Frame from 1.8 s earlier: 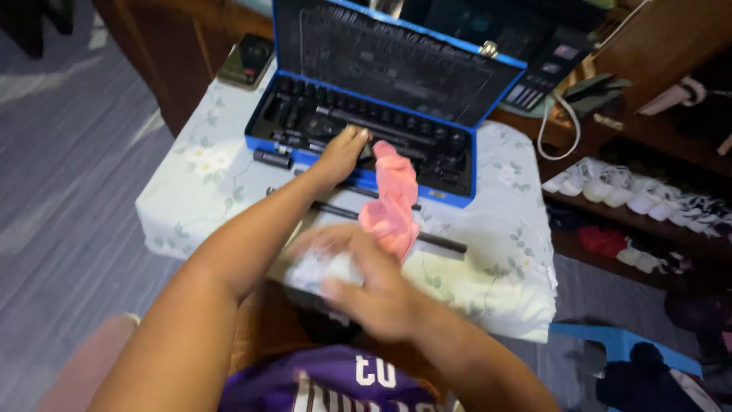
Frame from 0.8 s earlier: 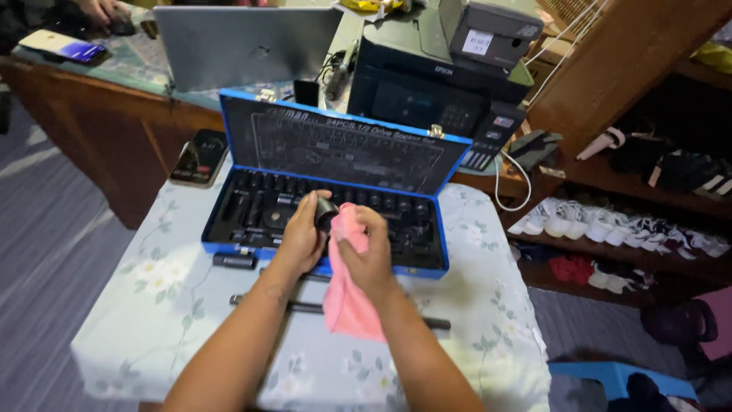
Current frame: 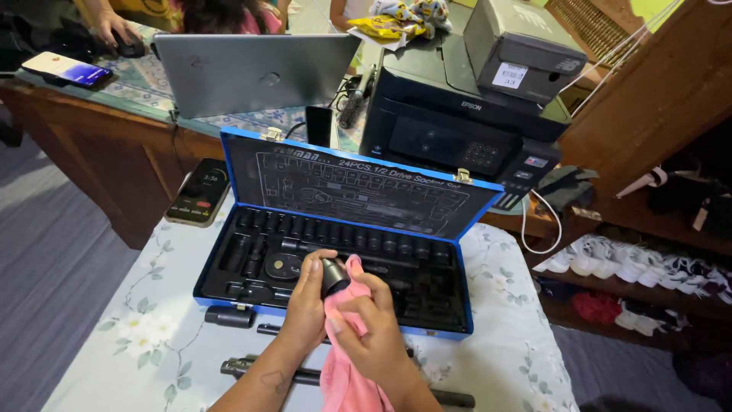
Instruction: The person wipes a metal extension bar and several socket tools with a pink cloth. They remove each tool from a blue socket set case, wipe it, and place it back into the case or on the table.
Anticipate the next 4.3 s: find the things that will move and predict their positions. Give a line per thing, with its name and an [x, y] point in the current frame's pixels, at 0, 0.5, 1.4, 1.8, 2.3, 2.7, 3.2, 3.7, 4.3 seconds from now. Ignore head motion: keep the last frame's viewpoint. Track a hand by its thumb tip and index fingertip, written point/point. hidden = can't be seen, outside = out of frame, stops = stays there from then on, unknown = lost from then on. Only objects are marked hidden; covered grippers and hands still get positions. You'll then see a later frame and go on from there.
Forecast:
pink cloth: [347, 360] [351, 353] [344, 372] [343, 383] [346, 384] [351, 375] [351, 378] [353, 373] [356, 367]
short black metal socket: [333, 276] [329, 279] [337, 282] [343, 294] [333, 312] [375, 274] [357, 283] stops
left hand: [313, 261]/[333, 256] [308, 263]/[329, 257] [327, 273]/[334, 263] [324, 280]/[335, 292] [320, 286]/[330, 314] [360, 293]/[361, 271] [349, 287]/[358, 266] [360, 298]/[356, 272] [361, 305]/[351, 280]
right hand: [340, 316]/[340, 312] [361, 295]/[361, 274] [335, 313]/[329, 291] [341, 307]/[335, 292] [348, 306]/[337, 309] [369, 297]/[374, 281] [359, 303]/[361, 295] [382, 290]/[383, 298] [397, 287]/[395, 292]

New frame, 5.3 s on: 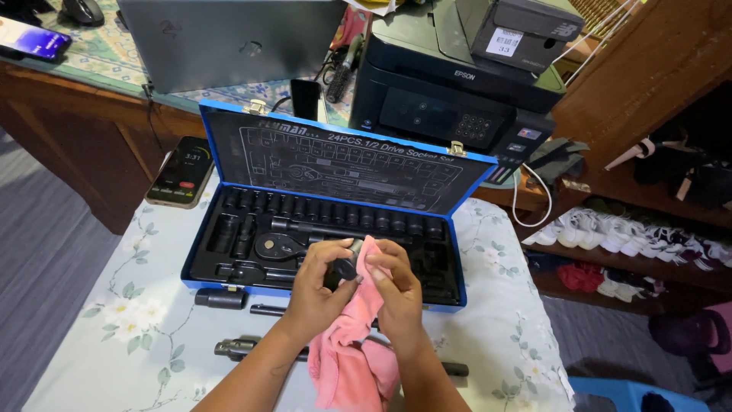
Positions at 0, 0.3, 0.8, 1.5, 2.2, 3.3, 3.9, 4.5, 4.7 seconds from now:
short black metal socket: [348, 262] [346, 263] [348, 275] [359, 277] [353, 276] [359, 274] [320, 259] [312, 255] [320, 258]
left hand: [355, 278]/[349, 255] [347, 279]/[350, 256] [359, 279]/[357, 266] [367, 287]/[361, 269] [368, 287]/[359, 263] [359, 277]/[350, 278] [296, 232]/[320, 242] [288, 232]/[316, 240] [297, 233]/[324, 244]
right hand: [375, 273]/[368, 265] [361, 275]/[371, 258] [370, 269]/[380, 255] [377, 267]/[386, 262] [373, 274]/[386, 259] [377, 261]/[371, 251] [339, 284]/[333, 271] [327, 288]/[327, 267] [309, 309]/[333, 273]

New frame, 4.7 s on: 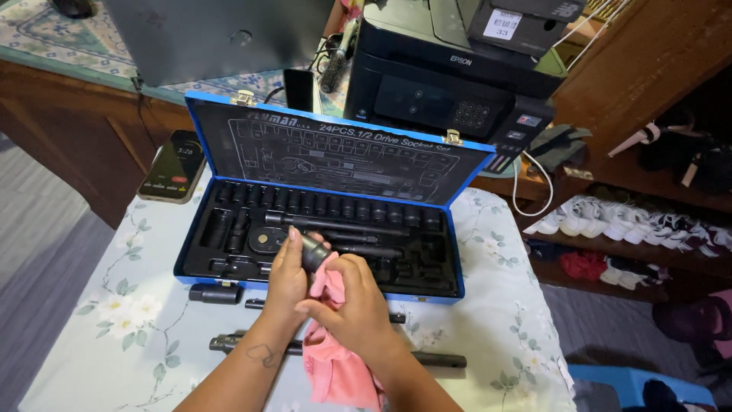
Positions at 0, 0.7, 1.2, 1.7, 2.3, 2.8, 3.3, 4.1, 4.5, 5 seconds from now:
pink cloth: [336, 349] [343, 349] [346, 331] [349, 329] [349, 328] [350, 333] [350, 325] [332, 352] [336, 350] [336, 344]
short black metal socket: [313, 253] [321, 254] [317, 266] [326, 276] hidden hidden [311, 277] [295, 255] [307, 257] [307, 260]
left hand: [289, 228]/[317, 239] [299, 234]/[321, 238] [307, 234]/[314, 247] [357, 277]/[361, 254] [341, 270]/[347, 259] [340, 271]/[346, 257] [328, 250]/[333, 237] [273, 226]/[285, 228] [294, 233]/[296, 235] [299, 238]/[297, 241]
right hand: [301, 305]/[326, 268] [330, 278]/[338, 278] [366, 266]/[360, 269] [387, 256]/[379, 254] [378, 270]/[379, 244] [357, 282]/[358, 271] [375, 277]/[365, 258] [305, 305]/[305, 275] [322, 296]/[315, 269] [328, 298]/[313, 272]

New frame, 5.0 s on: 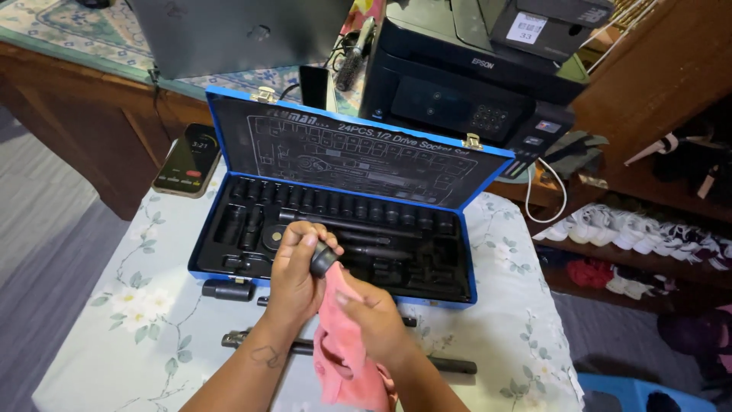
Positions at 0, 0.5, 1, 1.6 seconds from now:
pink cloth: [348, 343] [344, 347] [360, 331] [366, 319]
short black metal socket: [321, 257] [325, 255] [339, 245] [321, 239]
left hand: [315, 235]/[313, 239] [320, 232]/[317, 236] [342, 258]/[329, 219] [320, 233]/[308, 228]
right hand: [341, 297]/[326, 270] [344, 301]/[329, 271] [366, 273]/[351, 249] [401, 255]/[385, 248]

